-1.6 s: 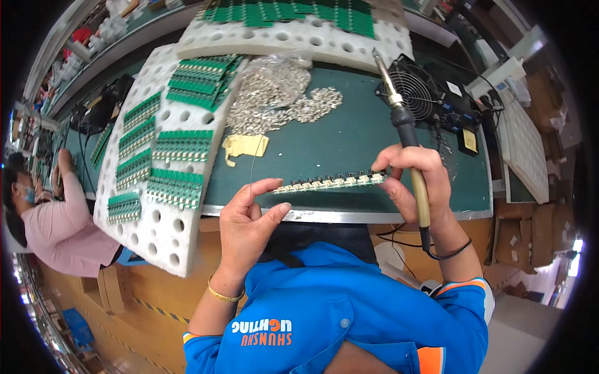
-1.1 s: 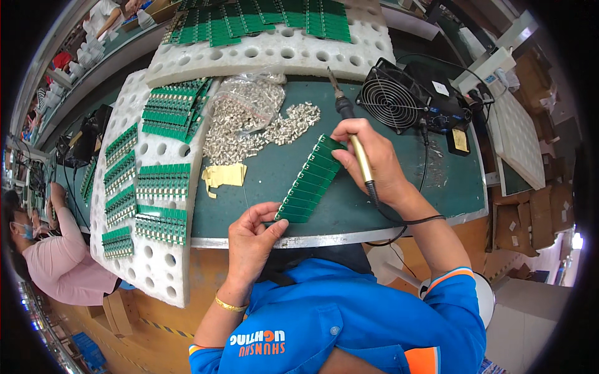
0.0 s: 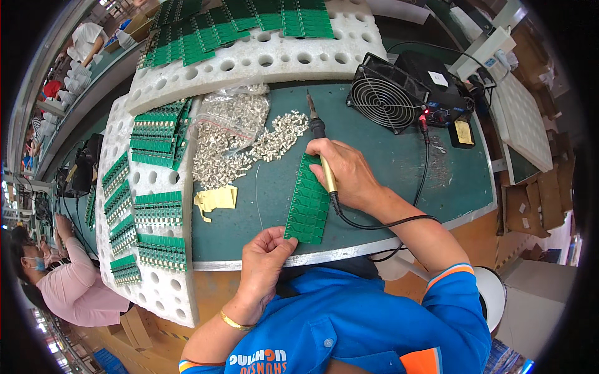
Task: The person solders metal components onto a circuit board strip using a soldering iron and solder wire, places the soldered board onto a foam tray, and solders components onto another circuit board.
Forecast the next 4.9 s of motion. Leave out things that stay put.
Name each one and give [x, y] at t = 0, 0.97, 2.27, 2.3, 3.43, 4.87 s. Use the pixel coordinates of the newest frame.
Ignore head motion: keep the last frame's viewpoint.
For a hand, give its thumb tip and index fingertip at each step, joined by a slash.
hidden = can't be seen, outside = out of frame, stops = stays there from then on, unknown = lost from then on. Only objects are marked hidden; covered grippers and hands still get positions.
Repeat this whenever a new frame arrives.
green circuit board strip: [308, 200] [309, 199] [319, 192] stops
soldering iron: [321, 145] [325, 216] [347, 208] [348, 208] [354, 184] [343, 185]
thin solder wire: [256, 194] [265, 196] [268, 195] [270, 194] [258, 164] [281, 169]
left hand: [293, 239]/[292, 230] [298, 242]/[299, 231] [258, 227]/[279, 229] [256, 226]/[278, 228] [258, 184]/[253, 181] [262, 185]/[258, 183]
right hand: [314, 167]/[313, 151] [325, 243]/[320, 235] [344, 232]/[339, 223] [344, 232]/[340, 224] [357, 213]/[358, 192] [342, 195]/[342, 183]

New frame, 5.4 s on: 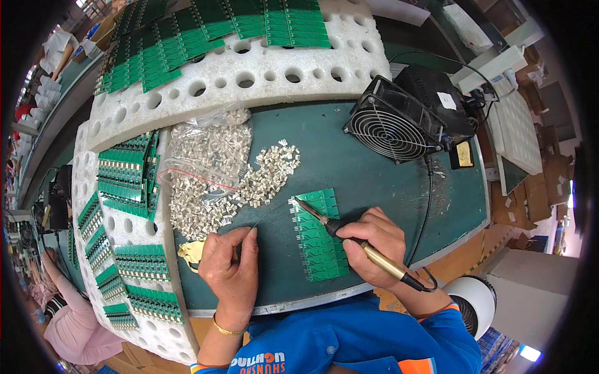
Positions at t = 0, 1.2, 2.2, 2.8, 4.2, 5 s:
soldering iron: [343, 232] [337, 245] [343, 250] [343, 247] [342, 246] [340, 254]
thin solder wire: [271, 213] [272, 216] [271, 219] [274, 221] [279, 223] [279, 226]
left hand: [251, 232]/[247, 232] [254, 235]/[249, 234] [253, 238]/[248, 237] [257, 237]/[252, 237] [262, 240]/[260, 238] [264, 242]/[260, 240]
right hand: [342, 241]/[342, 231] [337, 255]/[339, 244] [341, 261]/[344, 252] [344, 258]/[346, 246] [343, 257]/[344, 245] [339, 266]/[342, 255]

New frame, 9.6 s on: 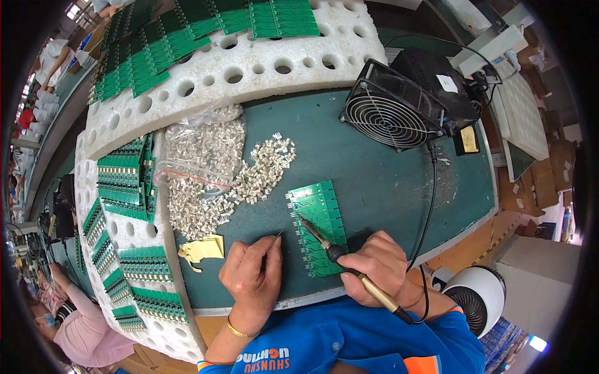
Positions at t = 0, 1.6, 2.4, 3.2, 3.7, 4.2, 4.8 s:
left hand: [274, 240]/[271, 238] [276, 244]/[274, 245] [280, 242]/[278, 243] [283, 244]/[281, 245] [284, 245]/[281, 245] [285, 244]/[283, 245] [283, 249]/[278, 255]

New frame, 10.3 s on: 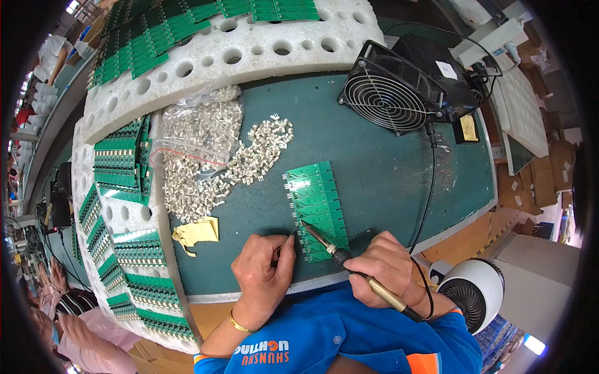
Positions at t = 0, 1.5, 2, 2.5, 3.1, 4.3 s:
thin solder wire: [295, 230] [299, 233] [300, 231] [296, 230] [299, 232] [283, 237]
left hand: [289, 238]/[284, 244] [295, 240]/[291, 245] [295, 238]/[292, 244] [291, 238]/[287, 244] [294, 236]/[290, 241] [277, 243]/[270, 250]

